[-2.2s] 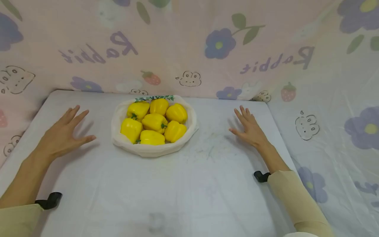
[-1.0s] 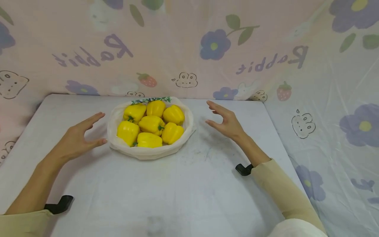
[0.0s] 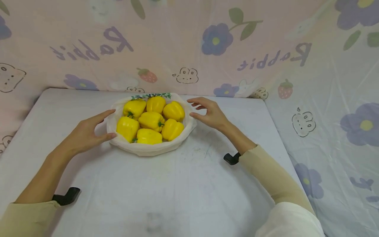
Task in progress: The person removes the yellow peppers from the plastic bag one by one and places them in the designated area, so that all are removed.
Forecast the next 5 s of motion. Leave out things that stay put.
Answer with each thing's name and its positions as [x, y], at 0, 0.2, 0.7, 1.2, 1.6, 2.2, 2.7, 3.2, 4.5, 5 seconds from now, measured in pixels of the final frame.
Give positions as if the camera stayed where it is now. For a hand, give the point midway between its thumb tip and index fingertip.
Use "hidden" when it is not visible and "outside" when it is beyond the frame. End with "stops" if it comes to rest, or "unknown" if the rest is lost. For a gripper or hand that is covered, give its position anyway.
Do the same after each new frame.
yellow bell pepper: [174, 111] [174, 111] [174, 111] [174, 111] [173, 111] [173, 111] [174, 109] [178, 99] [200, 93] [206, 98]
right hand: [191, 108] [187, 109] [180, 109] [175, 109] [174, 111] [174, 111] [175, 108] [178, 97] [201, 91] [208, 95]

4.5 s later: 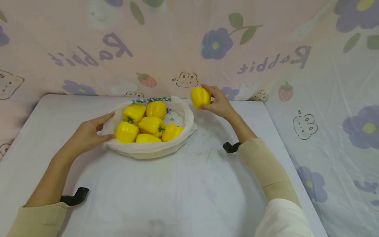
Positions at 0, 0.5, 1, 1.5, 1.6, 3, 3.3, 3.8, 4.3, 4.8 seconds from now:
yellow bell pepper: [200, 97] [207, 101] stops
left hand: [115, 124] [114, 123] [116, 125] [120, 127] [121, 127] [123, 130] [123, 131] unknown
right hand: [201, 95] [208, 99] [208, 100] [208, 100] [208, 100] [198, 108] [192, 114] [181, 121] [175, 127] [170, 132]

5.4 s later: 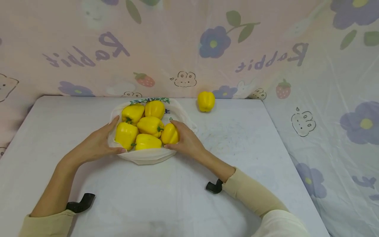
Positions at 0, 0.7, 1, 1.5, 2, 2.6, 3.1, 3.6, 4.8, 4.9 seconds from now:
yellow bell pepper: [170, 134] [170, 134] [173, 132] [181, 124] [190, 117] [200, 107] [209, 98] [217, 95] [224, 99] [223, 99]
right hand: [168, 134] [169, 133] [171, 131] [180, 123] [189, 116] [200, 106] [208, 97] [217, 93] [223, 97] [223, 98]

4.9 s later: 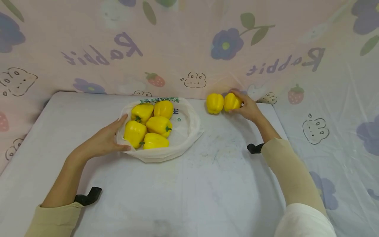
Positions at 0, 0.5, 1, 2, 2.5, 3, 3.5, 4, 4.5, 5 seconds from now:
right hand: [232, 101] [230, 101] [231, 101] [226, 94] [205, 99] [187, 105] [175, 106] [167, 107] [163, 104] [164, 104]

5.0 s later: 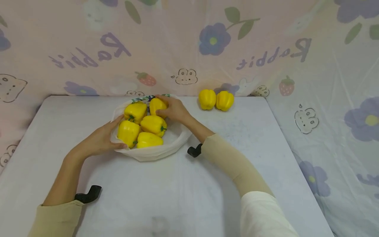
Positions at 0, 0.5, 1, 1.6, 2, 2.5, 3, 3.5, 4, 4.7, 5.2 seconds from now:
yellow bell pepper: [158, 107] [164, 102] [174, 100] [190, 95] [208, 88] [224, 88] [235, 90] [242, 93] [244, 98] [241, 103] [239, 102]
right hand: [156, 103] [163, 96] [174, 94] [191, 88] [211, 81] [228, 81] [238, 84] [247, 88] [247, 94] [244, 98] [244, 98]

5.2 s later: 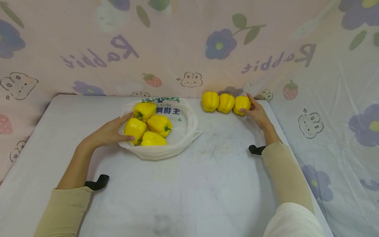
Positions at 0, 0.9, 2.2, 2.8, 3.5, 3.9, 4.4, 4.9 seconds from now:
right hand: [247, 101] [242, 96] [202, 107] [184, 112] [166, 117] [159, 119] [159, 125] [160, 122]

